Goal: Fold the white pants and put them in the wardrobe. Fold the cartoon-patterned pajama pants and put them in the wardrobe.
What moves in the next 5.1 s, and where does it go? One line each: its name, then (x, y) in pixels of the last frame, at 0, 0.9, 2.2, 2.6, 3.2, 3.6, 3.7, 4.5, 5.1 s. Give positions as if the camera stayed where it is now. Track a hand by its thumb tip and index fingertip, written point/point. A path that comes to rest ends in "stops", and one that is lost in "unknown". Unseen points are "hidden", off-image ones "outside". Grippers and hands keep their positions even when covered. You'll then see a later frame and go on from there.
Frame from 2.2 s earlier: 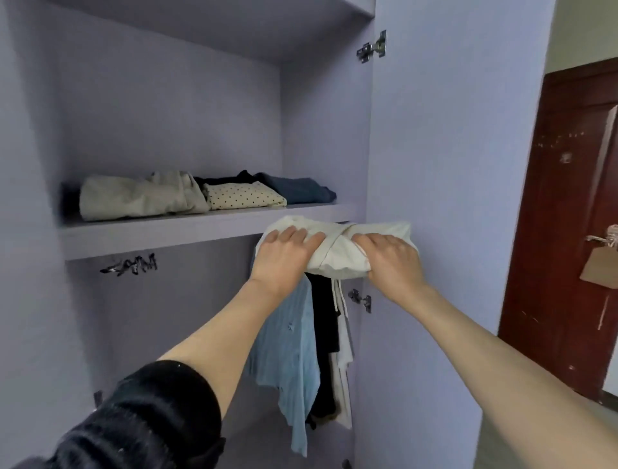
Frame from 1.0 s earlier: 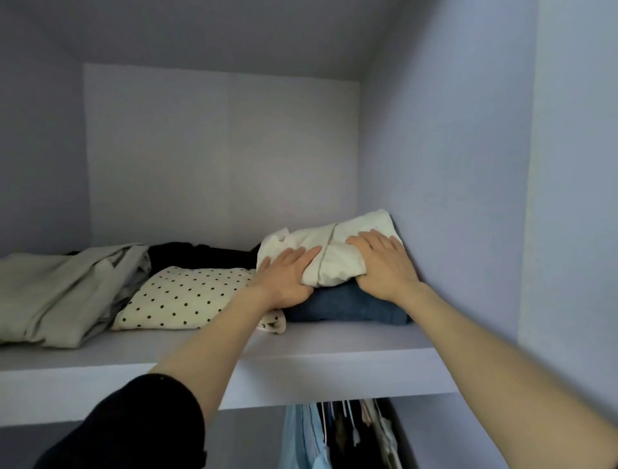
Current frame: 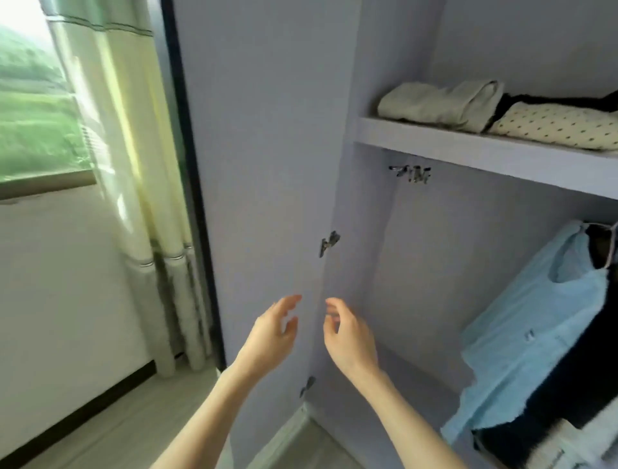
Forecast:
left hand: (292, 316)/(299, 294) outside unknown
right hand: (328, 315)/(326, 297) outside unknown

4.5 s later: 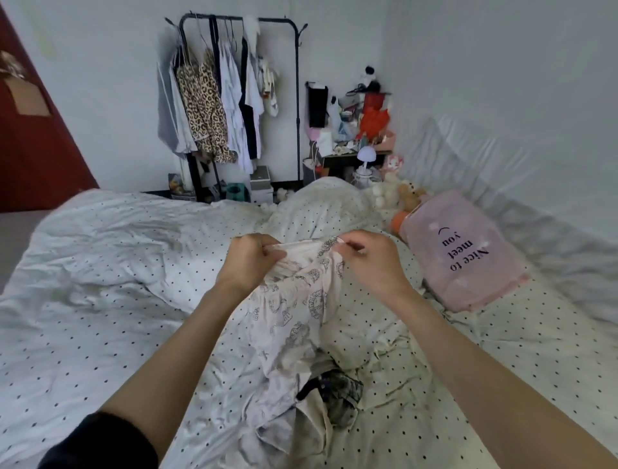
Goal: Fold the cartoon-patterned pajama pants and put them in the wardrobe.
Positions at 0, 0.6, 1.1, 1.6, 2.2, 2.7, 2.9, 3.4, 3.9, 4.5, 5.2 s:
cartoon-patterned pajama pants: (292, 324) (289, 335) (288, 337) (316, 290) (396, 120) (435, 180) (431, 196) (410, 235) (395, 262) (388, 255) (392, 253)
left hand: (281, 252)/(278, 249) (287, 227)/(308, 227) (274, 235)/(294, 233) (226, 192)/(230, 183) outside outside (355, 54)/(347, 70) (314, 79)/(293, 101) (340, 137)/(333, 131) (296, 97)/(305, 110) (299, 83)/(280, 92)
right hand: (333, 245)/(333, 249) (293, 273)/(312, 232) (310, 251)/(313, 263) (411, 171)/(403, 169) outside outside outside (560, 76)/(549, 66) (541, 79)/(553, 89) (537, 99)/(546, 96) (557, 110)/(543, 98)

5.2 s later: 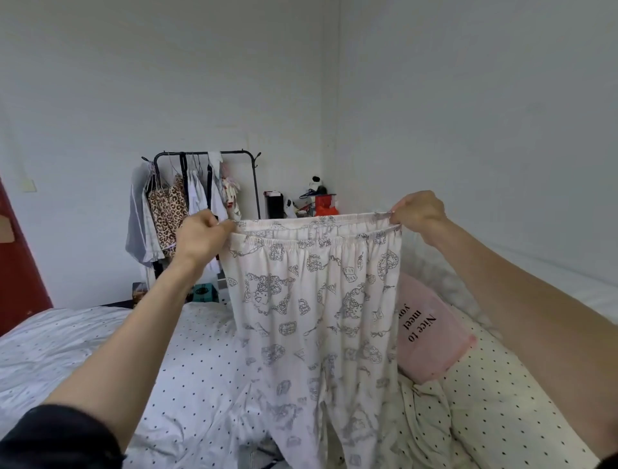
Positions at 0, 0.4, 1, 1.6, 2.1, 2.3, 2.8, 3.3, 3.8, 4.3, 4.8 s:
cartoon-patterned pajama pants: (317, 329) (313, 341) (321, 361) (317, 353) (318, 233) (312, 187) (298, 249) (299, 354) (295, 365) (312, 367) (325, 335)
left hand: (231, 220)/(217, 229) (228, 243)/(226, 241) (255, 290)/(261, 287) (228, 251)/(225, 254) (209, 71)/(208, 76) outside (201, 131)/(185, 143) (271, 247)/(260, 252) (298, 252)/(302, 256) (297, 286)/(300, 270) (292, 253)/(287, 251)
right hand: (397, 219)/(389, 212) (384, 236)/(387, 237) (385, 243)/(369, 239) (372, 258)/(366, 253) (397, 88)/(395, 68) outside (377, 126)/(381, 121) (296, 252)/(302, 249) (306, 265)/(305, 254) (326, 275)/(331, 273) (354, 221)/(348, 213)

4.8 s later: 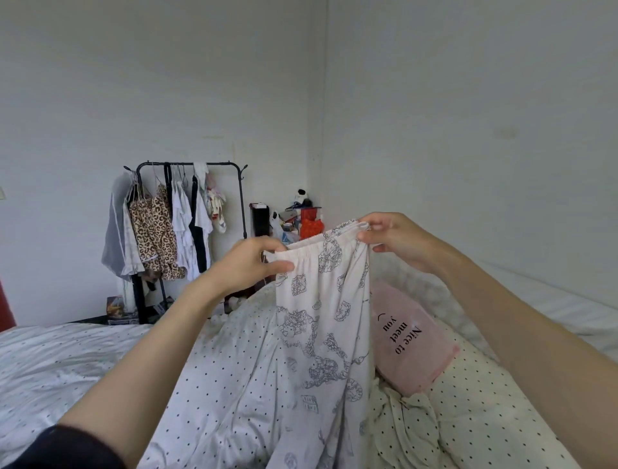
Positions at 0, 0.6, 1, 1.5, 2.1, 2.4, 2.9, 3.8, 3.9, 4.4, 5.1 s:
cartoon-patterned pajama pants: (325, 348) (337, 264) (343, 242) (332, 274) (435, 369) (472, 392) (478, 430) (448, 460) (448, 460) outside outside
left hand: (296, 267)/(290, 265) (297, 166)/(291, 175) (304, 112)/(310, 121) (312, 155)/(315, 164) (439, 279)/(435, 286) (473, 320)/(469, 324) (476, 381)/(470, 368) outside outside outside outside
right hand: (354, 236)/(349, 229) (378, 118)/(370, 121) (394, 88)/(386, 85) (398, 154)/(396, 152) (493, 295)/(493, 294) (518, 336)/(517, 335) (519, 386)/(519, 381) outside outside outside outside

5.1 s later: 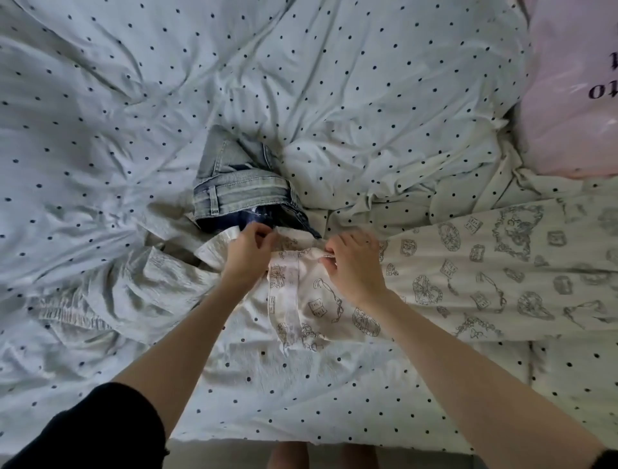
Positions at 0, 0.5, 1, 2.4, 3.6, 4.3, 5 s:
cartoon-patterned pajama pants: (454, 280) (451, 279) (448, 278) (450, 283) (528, 270) (520, 271) (551, 266)
left hand: (276, 230)/(271, 231) (298, 255)/(280, 229) (281, 244)/(276, 243) (289, 364)/(279, 373) (440, 325)/(446, 286) (373, 297)/(375, 302) (487, 267)/(476, 252)
right hand: (322, 253)/(329, 245) (324, 249)/(325, 247) (329, 242)/(329, 235) (315, 322)/(315, 300) (470, 299)/(457, 294) (408, 335)/(399, 305) (499, 268)/(474, 267)

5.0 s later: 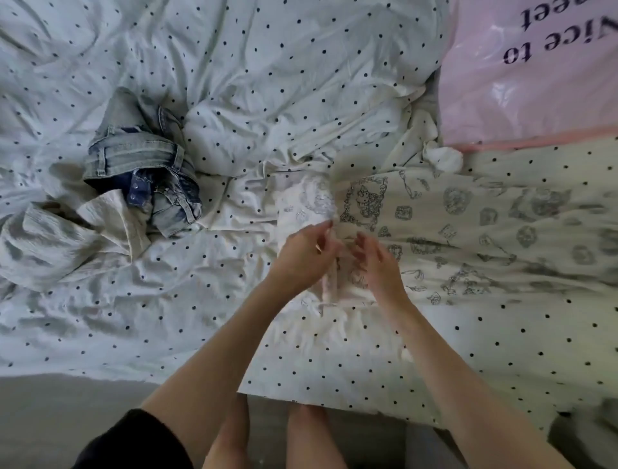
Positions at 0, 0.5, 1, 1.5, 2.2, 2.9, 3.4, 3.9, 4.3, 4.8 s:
cartoon-patterned pajama pants: (439, 242) (442, 241) (383, 234) (386, 229) (342, 228) (374, 234) (377, 240) (365, 238) (370, 238) (317, 235)
left hand: (335, 236)/(335, 222) (301, 251)/(298, 249) (232, 236)/(230, 223) (324, 226)/(332, 217) (275, 219)/(263, 209) (334, 234)/(326, 220) (358, 263)/(348, 238) (337, 263)/(354, 212) (358, 246)/(363, 226) (291, 233)/(291, 203)
right hand: (362, 239)/(348, 238) (330, 267)/(327, 240) (258, 261)/(258, 220) (369, 227)/(354, 229) (290, 245)/(290, 213) (410, 243)/(405, 236) (362, 275)/(385, 212) (372, 266)/(372, 219) (383, 259)/(381, 234) (341, 240)/(347, 208)

